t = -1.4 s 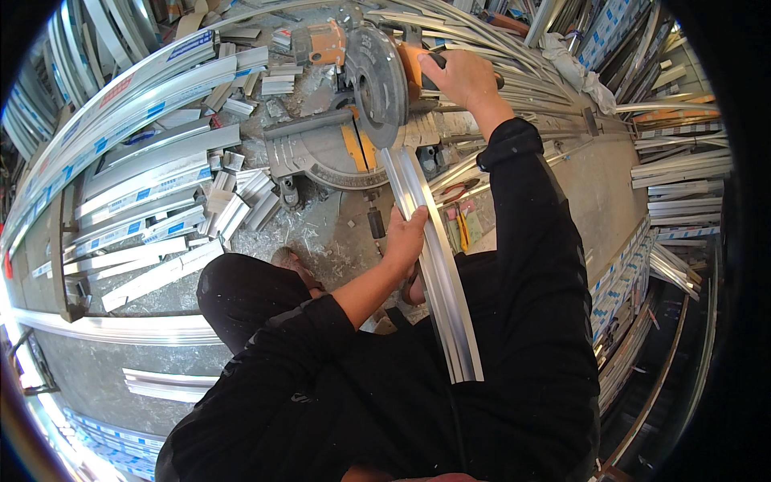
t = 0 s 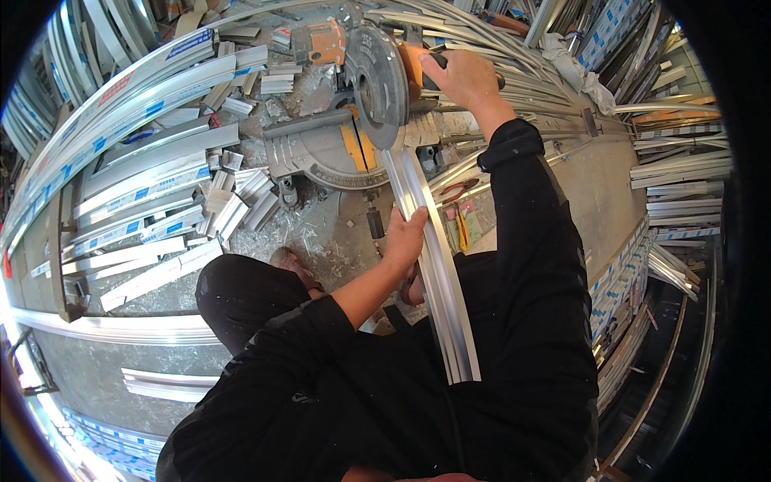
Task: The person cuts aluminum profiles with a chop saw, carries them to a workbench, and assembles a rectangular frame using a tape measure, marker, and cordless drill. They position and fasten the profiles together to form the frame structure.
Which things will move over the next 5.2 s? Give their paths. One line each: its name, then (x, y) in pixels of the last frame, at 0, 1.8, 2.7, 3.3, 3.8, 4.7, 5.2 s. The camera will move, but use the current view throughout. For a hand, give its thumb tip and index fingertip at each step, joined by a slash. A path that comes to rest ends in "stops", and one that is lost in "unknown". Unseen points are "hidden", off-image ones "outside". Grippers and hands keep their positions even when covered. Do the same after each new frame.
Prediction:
orange and grey chop saw: (376, 95) (376, 96) (358, 83) stops
wide aluminum profile: (437, 265) (438, 265) (424, 272) (173, 431) (186, 456) (181, 395) (205, 386)
left hand: (423, 208)/(418, 205) (424, 208)/(419, 204) (400, 211)/(403, 213) (82, 353)/(88, 329) (169, 373)/(165, 371) (233, 366)/(229, 370) (238, 365)/(231, 377)
right hand: (423, 60)/(442, 71) (421, 58)/(443, 70) (471, 26)/(474, 21) (477, 302)/(490, 276) (231, 406)/(216, 384) (264, 413)/(250, 402) (330, 396)/(321, 389)

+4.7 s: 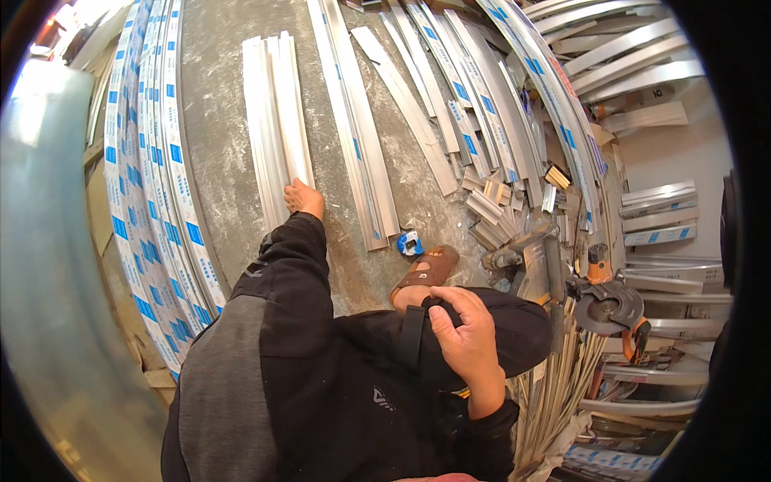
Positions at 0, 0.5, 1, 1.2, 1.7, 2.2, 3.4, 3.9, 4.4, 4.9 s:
wide aluminum profile: (290, 127) (304, 163) (314, 179) (311, 161) (311, 161) hidden hidden hidden hidden hidden
bundle of aluminum profiles: (264, 133) (264, 133) (264, 133) (264, 133) (264, 133) (264, 133) (286, 152) (279, 142) (209, 54) (188, 13)
left hand: (307, 191)/(299, 184) (307, 197)/(287, 186) (324, 185)/(307, 175) (331, 181)/(311, 167) (299, 180)/(274, 169) (136, 29)/(142, 23) (283, 205)/(278, 214) (278, 193)/(295, 209) (166, 46)/(186, 63) outside/(175, 11)
right hand: (434, 310)/(439, 290) (492, 377)/(489, 366) (465, 410)/(464, 399) (459, 412)/(460, 402) (469, 401)/(468, 388) (497, 312)/(475, 293) (302, 202)/(313, 210) (306, 172)/(292, 195) outside/(214, 43) outside

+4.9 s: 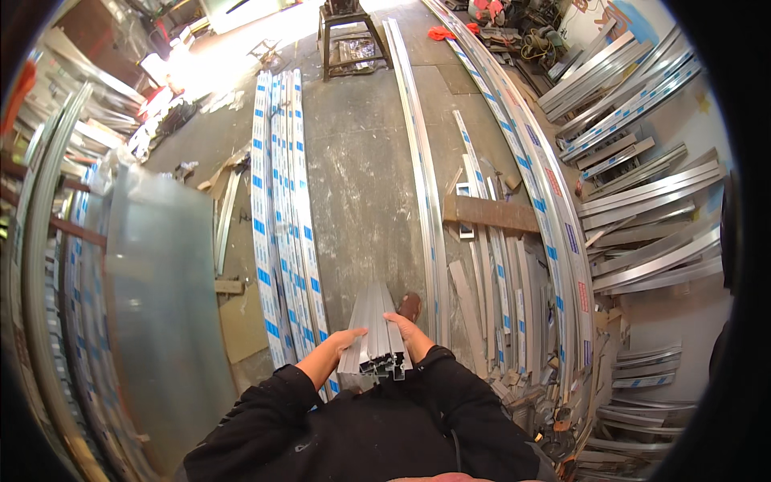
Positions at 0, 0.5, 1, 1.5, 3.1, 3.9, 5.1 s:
bundle of aluminum profiles: (375, 329) (398, 162) (427, 47) (437, 1) outside outside outside
left hand: (369, 329)/(372, 338) (390, 147)/(392, 158) (424, 36)/(424, 44) outside/(434, 3) outside outside outside
right hand: (386, 313)/(379, 321) (410, 123)/(399, 136) (435, 15)/(428, 28) outside outside outside outside

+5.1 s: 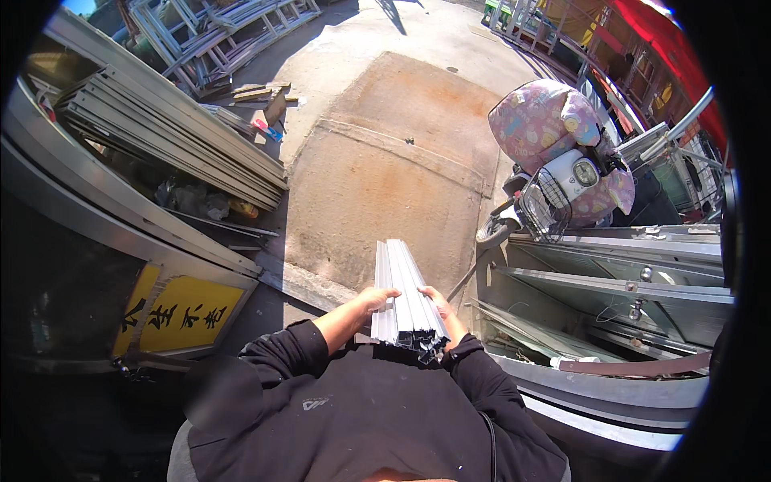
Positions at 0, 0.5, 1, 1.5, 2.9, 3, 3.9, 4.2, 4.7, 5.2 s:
bundle of aluminum profiles: (404, 299) (431, 155) (454, 81) (481, 55) (560, 54) (565, 53) (601, 65) (608, 70) (613, 78) (610, 85)
left hand: (400, 292)/(396, 295) (426, 146)/(422, 159) (452, 76)/(446, 85) (479, 53)/(476, 60) (557, 53)/(554, 55) (564, 52)/(561, 54) (600, 64)/(600, 65) (607, 69)/(607, 71) (612, 77)/(612, 79) (606, 82)/(606, 83)
right hand: (421, 286)/(404, 292) (441, 143)/(427, 151) (463, 73)/(453, 78) (491, 50)/(483, 53) (564, 51)/(561, 52) (570, 52)/(567, 53) (604, 65)/(602, 66) (610, 69)/(608, 70) (615, 79)/(614, 80) (615, 92)/(618, 95)

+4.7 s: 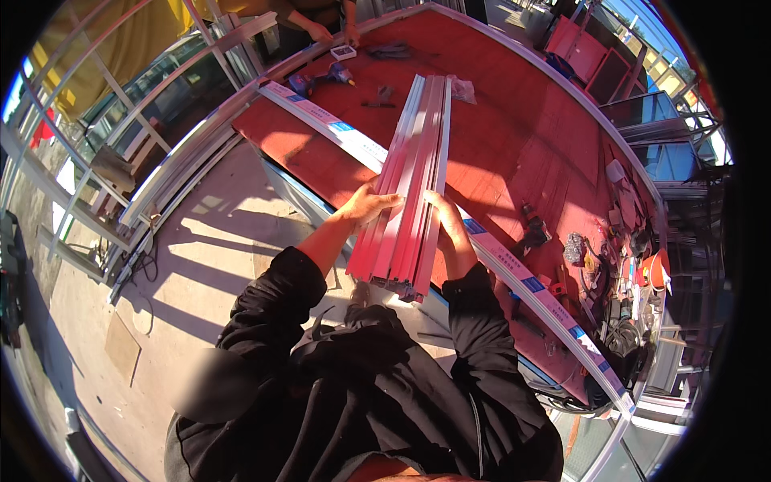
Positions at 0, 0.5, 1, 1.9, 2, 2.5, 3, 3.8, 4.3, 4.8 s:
wide aluminum profile: hidden hidden hidden (379, 165) (381, 165) (309, 137) (279, 153) (266, 113) hidden hidden
bundle of aluminum profiles: (410, 187) (387, 163) (378, 158) (325, 134) (325, 134) (293, 136) (266, 148) (263, 113) (235, 54) (278, 18)
left hand: (403, 196)/(400, 185) (368, 183)/(366, 177) (358, 200)/(363, 196) (303, 156)/(307, 158) (300, 154)/(304, 155) (266, 158)/(278, 161) (245, 163)/(255, 166) (228, 147)/(248, 144) (206, 37)/outside (236, 13)/outside
right hand: (430, 194)/(418, 185) (446, 205)/(464, 191) (397, 182)/(409, 193) (374, 169)/(391, 168) (379, 166)/(386, 169) (314, 147)/(306, 144) (287, 137)/(276, 138) (250, 116)/(264, 111) (228, 96)/(258, 76) (263, 102)/(281, 82)

